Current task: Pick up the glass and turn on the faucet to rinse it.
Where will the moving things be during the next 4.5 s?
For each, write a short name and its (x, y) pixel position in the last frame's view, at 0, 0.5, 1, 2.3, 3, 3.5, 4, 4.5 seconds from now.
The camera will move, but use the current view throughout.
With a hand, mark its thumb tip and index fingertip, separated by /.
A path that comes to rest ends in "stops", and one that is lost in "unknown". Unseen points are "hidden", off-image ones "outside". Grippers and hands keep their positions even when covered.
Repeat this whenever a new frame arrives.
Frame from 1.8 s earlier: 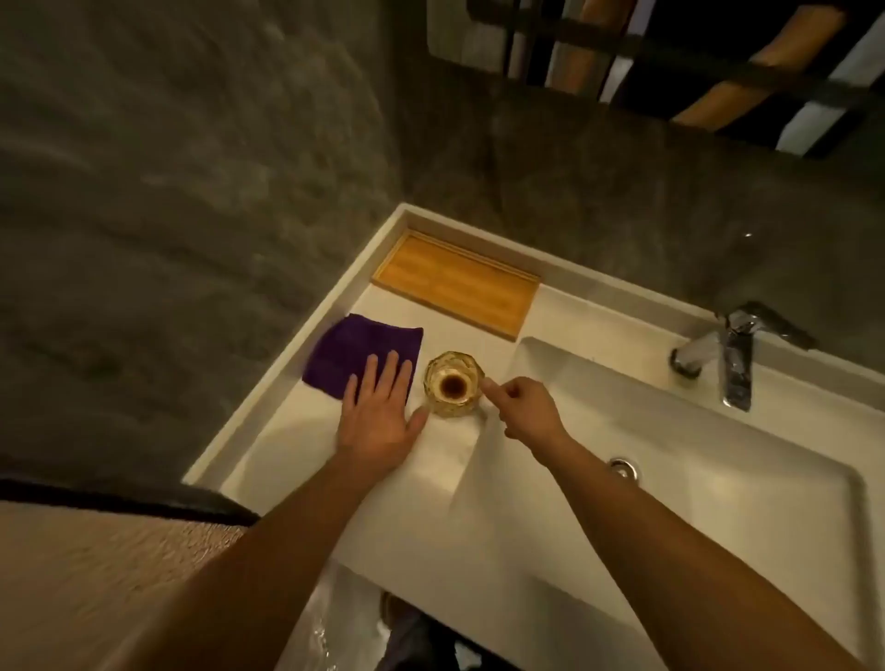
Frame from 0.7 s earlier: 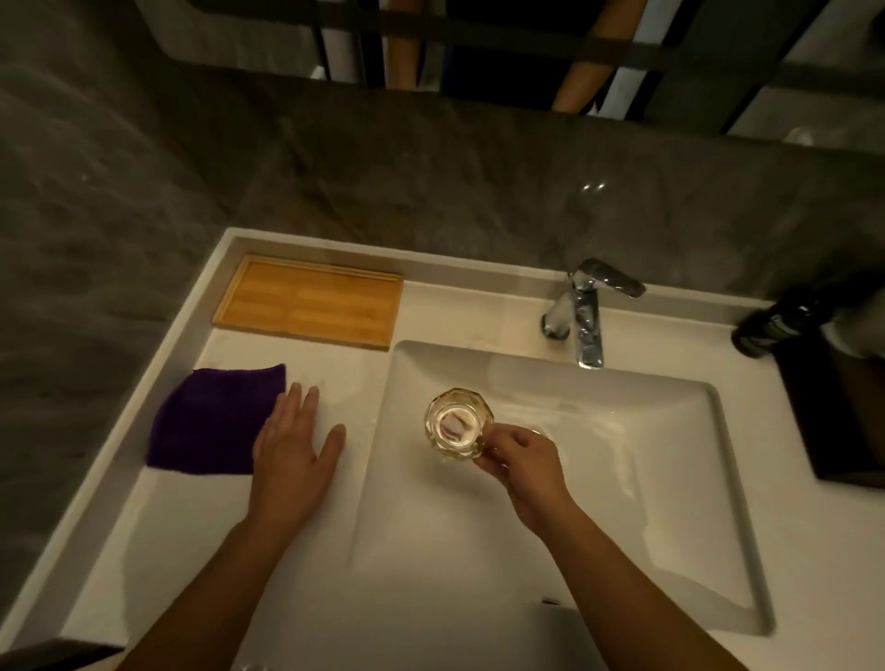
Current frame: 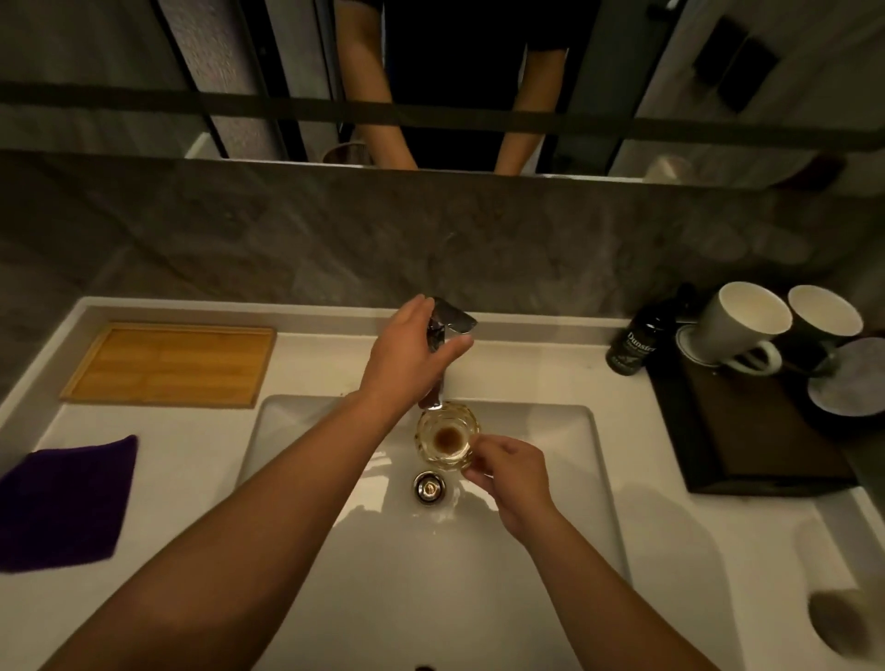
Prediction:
faceted amber glass cup: (448, 436) (429, 444) (427, 455) (434, 458) (436, 457) (436, 449) (426, 461) (434, 454)
left hand: (471, 336)/(444, 315) (461, 311)/(442, 317) (400, 441)/(411, 442) (407, 451)/(418, 451) (438, 481)/(422, 462) (424, 425)/(427, 434) (416, 421)/(434, 447) (414, 427)/(436, 438)
right hand: (471, 444)/(468, 450) (454, 449)/(451, 459) (453, 462)/(448, 467) (461, 458)/(453, 473) (448, 439)/(448, 458) (458, 426)/(436, 427) (444, 425)/(427, 438) (456, 429)/(442, 431)

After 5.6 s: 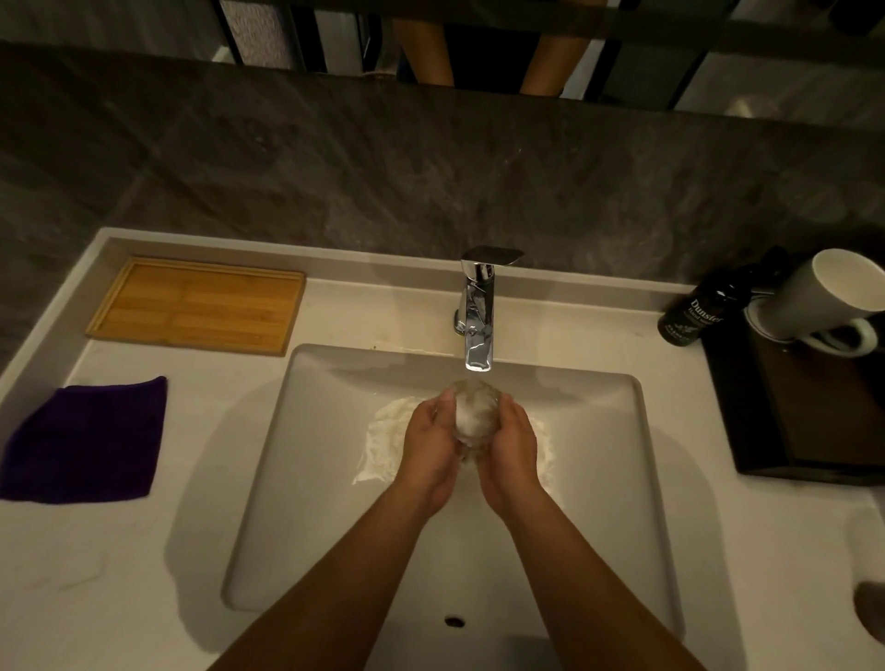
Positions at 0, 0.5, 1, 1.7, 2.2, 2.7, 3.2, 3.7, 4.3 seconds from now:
left hand: (451, 398)/(466, 402) (447, 399)/(463, 402) (444, 397)/(463, 403) (445, 398)/(463, 402) (451, 399)/(466, 400) (444, 403)/(458, 406) (456, 389)/(475, 406) (444, 396)/(466, 402) (433, 384)/(449, 397)
right hand: (497, 401)/(481, 398) (491, 390)/(467, 399) (487, 400)/(468, 398) (489, 397)/(470, 401) (493, 401)/(469, 402) (493, 400)/(475, 399) (492, 407)/(475, 403) (485, 408)/(470, 396) (510, 337)/(516, 290)

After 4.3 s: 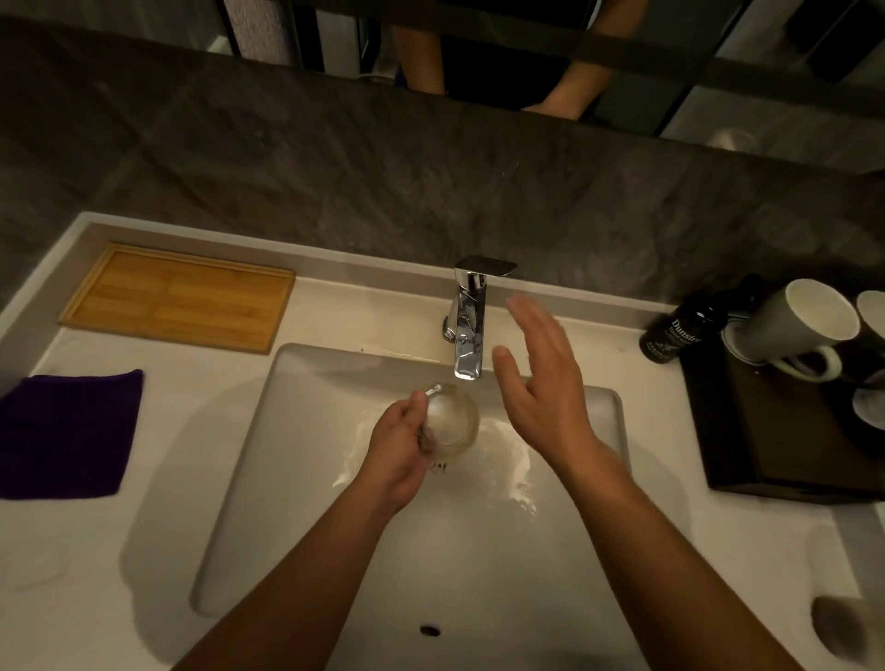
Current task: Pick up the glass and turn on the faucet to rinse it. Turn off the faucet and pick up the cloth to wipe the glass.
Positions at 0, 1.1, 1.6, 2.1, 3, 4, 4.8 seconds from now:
faceted amber glass cup: (448, 421) (447, 437) (426, 435) (404, 449) (330, 450) (232, 444) (213, 459)
purple cloth: (66, 434) (66, 434) (66, 434) (66, 434) (66, 434) (43, 430) (176, 465)
left hand: (421, 390)/(435, 403) (419, 412)/(434, 426) (408, 441)/(419, 424) (378, 441)/(391, 448) (286, 477)/(288, 431) (106, 435)/(100, 434) (156, 484)/(198, 471)
right hand: (501, 347)/(509, 301) (472, 435)/(460, 442) (454, 430)/(448, 407) (434, 429)/(426, 430) (358, 435)/(343, 432) (253, 443)/(254, 444) (215, 442)/(213, 460)

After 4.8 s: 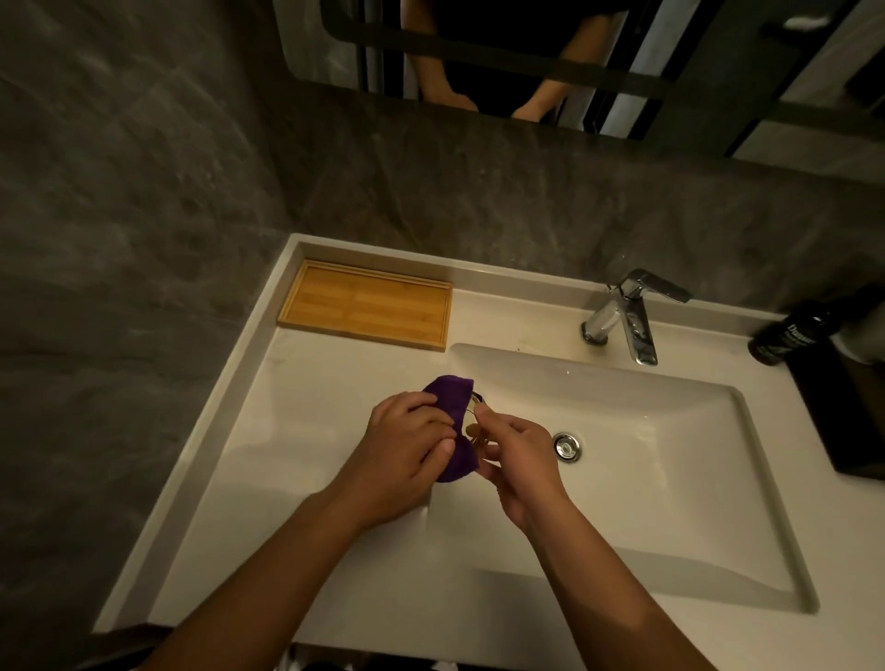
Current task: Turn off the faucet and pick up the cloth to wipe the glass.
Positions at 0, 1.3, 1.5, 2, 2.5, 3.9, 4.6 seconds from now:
faceted amber glass cup: (473, 421) (506, 384) (522, 378) (532, 381) (531, 398) stops
purple cloth: (448, 423) (483, 365) (486, 370) (501, 370) (502, 386) (508, 382) (503, 391)
left hand: (448, 435)/(455, 432) (492, 343)/(497, 356) (491, 344)/(495, 354) (496, 347)/(513, 354) (500, 360)/(513, 370) (506, 352)/(513, 357) (486, 357)/(505, 369)
right hand: (478, 406)/(469, 422) (519, 359)/(484, 369) (527, 352)/(484, 362) (550, 361)/(504, 368) (541, 377)/(498, 392) (541, 385)/(509, 395) (551, 379)/(497, 396)

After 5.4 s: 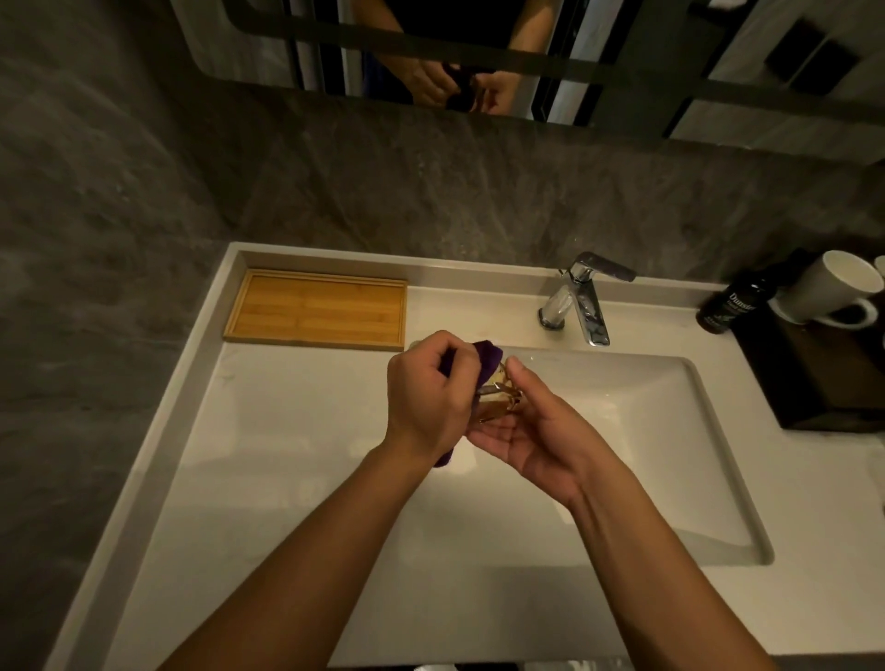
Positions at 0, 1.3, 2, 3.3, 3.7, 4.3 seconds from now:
faceted amber glass cup: (495, 392) (509, 388) (496, 356) (499, 356) (496, 370) (471, 359)
purple cloth: (470, 372) (469, 412) (472, 391) (470, 382) (460, 391) (447, 388)
left hand: (471, 346)/(480, 354) (472, 374)/(485, 360) (458, 326)/(460, 328) (478, 336)/(463, 319) (478, 350)/(465, 323) (441, 344)/(429, 341)
right hand: (502, 364)/(471, 385) (544, 353)/(507, 368) (521, 354)/(481, 363) (515, 351)/(486, 356) (512, 352)/(479, 357) (500, 358)/(463, 364)

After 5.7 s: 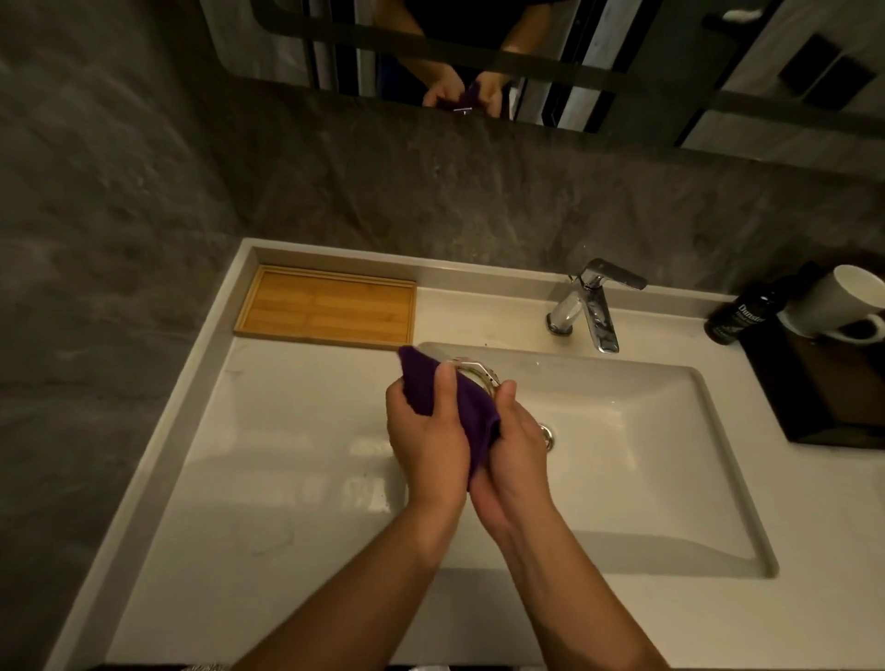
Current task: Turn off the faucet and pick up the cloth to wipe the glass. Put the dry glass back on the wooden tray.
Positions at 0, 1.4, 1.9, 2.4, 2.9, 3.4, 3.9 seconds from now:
faceted amber glass cup: (477, 376) (508, 438) (464, 381) (400, 402) (363, 362) (350, 318) (334, 302)
purple cloth: (454, 401) (475, 440) (440, 413) (368, 422) (269, 429) (264, 412) (264, 412)
left hand: (447, 363)/(430, 363) (489, 397)/(481, 401) (407, 366)/(428, 366) (328, 384)/(345, 383) (306, 416)/(291, 383) (300, 403)/(278, 371) (299, 400)/(276, 370)
right hand: (503, 388)/(461, 388) (485, 408)/(486, 451) (491, 380)/(475, 363) (425, 403)/(404, 406) (389, 351)/(380, 352) (374, 311)/(364, 316) (357, 291)/(350, 305)

